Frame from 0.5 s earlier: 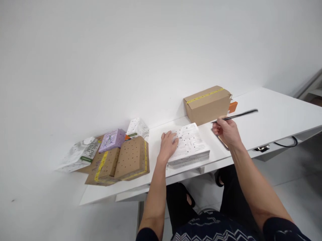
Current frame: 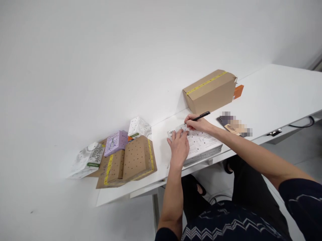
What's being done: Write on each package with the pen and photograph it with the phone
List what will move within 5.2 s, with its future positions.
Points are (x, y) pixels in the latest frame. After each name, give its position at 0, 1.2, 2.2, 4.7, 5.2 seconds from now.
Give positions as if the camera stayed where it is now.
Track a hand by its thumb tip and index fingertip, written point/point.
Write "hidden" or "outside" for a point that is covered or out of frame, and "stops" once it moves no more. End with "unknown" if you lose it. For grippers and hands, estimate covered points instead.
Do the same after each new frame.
smartphone: (233, 126) (233, 126) (231, 125) (194, 142) (194, 141)
right hand: (187, 124)/(187, 124) (191, 119)/(192, 122) (224, 127)/(233, 117) (197, 132)/(182, 134) (197, 132)/(182, 134)

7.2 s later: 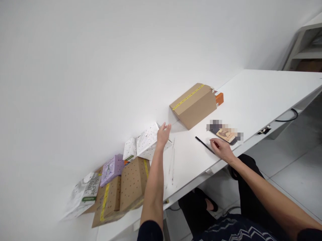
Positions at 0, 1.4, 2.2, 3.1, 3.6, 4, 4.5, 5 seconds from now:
black pen: (205, 145) (205, 145) hidden hidden hidden hidden (218, 125) (186, 129)
plain cardboard box with yellow tape: (194, 105) (179, 163) (178, 159) (174, 160) (176, 161) (179, 159) stops
left hand: (168, 124)/(166, 122) (148, 196)/(156, 181) (166, 193)/(161, 183) (151, 173)/(148, 163) (157, 191)/(148, 180) (166, 186)/(163, 179) (180, 162)/(181, 159) (188, 155)/(188, 151)
right hand: (211, 143)/(209, 142) (212, 164)/(205, 157) (210, 165)/(204, 156) (192, 148)/(187, 141) (211, 165)/(203, 149) (210, 149)/(212, 146) (214, 134)/(218, 136) (180, 138)/(178, 138)

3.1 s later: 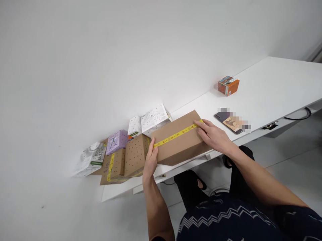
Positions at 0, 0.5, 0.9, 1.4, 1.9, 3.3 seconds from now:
black pen: hidden hidden hidden (230, 109) (197, 110) (201, 105)
left hand: (156, 146)/(153, 138) (160, 162)/(152, 153) (170, 158)/(168, 153) (186, 139)/(188, 137) (194, 135)/(195, 131) (194, 135)/(194, 130)
right hand: (200, 128)/(195, 122) (214, 147)/(209, 132) (214, 134)/(216, 132) (224, 118)/(227, 121) (189, 117)/(187, 118) (192, 111)/(193, 115)

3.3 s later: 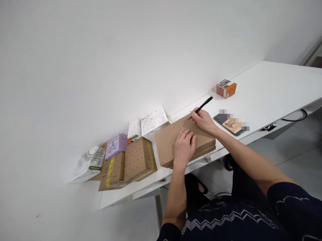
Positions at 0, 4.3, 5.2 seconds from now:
black pen: (201, 108) hidden (208, 129)
smartphone: (230, 124) (205, 129) (233, 123)
left hand: (195, 137)/(195, 133) (187, 135)/(189, 136) (177, 145)/(177, 140)
right hand: (193, 114)/(193, 118) (213, 120)/(193, 123) (226, 125)/(227, 120)

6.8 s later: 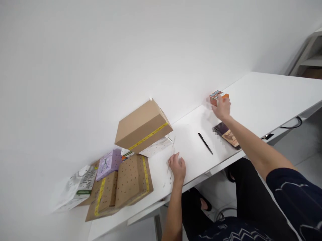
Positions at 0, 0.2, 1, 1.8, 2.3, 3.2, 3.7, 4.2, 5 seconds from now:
small orange box: (219, 99) (217, 99) (183, 153) (184, 155) (186, 151) (185, 153) (185, 155) (188, 161) (187, 159)
left hand: (180, 158)/(179, 153) (181, 158)/(181, 152) (173, 157)/(175, 153) (174, 159)/(175, 151) (185, 162)/(180, 152) (173, 157)/(181, 155) (180, 156)/(174, 148) (187, 168)/(184, 162) (187, 170)/(174, 160)
right hand: (211, 107)/(217, 96) (215, 103)/(224, 92) (191, 153)/(191, 149) (191, 155)/(187, 152) (195, 156)/(193, 148) (194, 149)/(193, 153) (193, 153)/(189, 144) (197, 161)/(194, 155) (199, 163)/(194, 151)

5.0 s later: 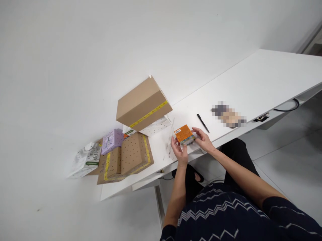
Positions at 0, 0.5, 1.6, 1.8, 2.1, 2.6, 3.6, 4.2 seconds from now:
black pen: (203, 123) (202, 122) (191, 123) (190, 123) (189, 124) (186, 124) (198, 122) (201, 124)
left hand: (184, 144)/(172, 137) (182, 143)/(177, 136) (192, 138)/(189, 134) stops
right hand: (196, 139)/(192, 129) (200, 125)/(203, 122) (184, 123)/(183, 126) (184, 124)/(184, 128) (183, 124)/(184, 128) (181, 125)/(183, 129) (197, 126)/(201, 123) (218, 117)/(227, 108)

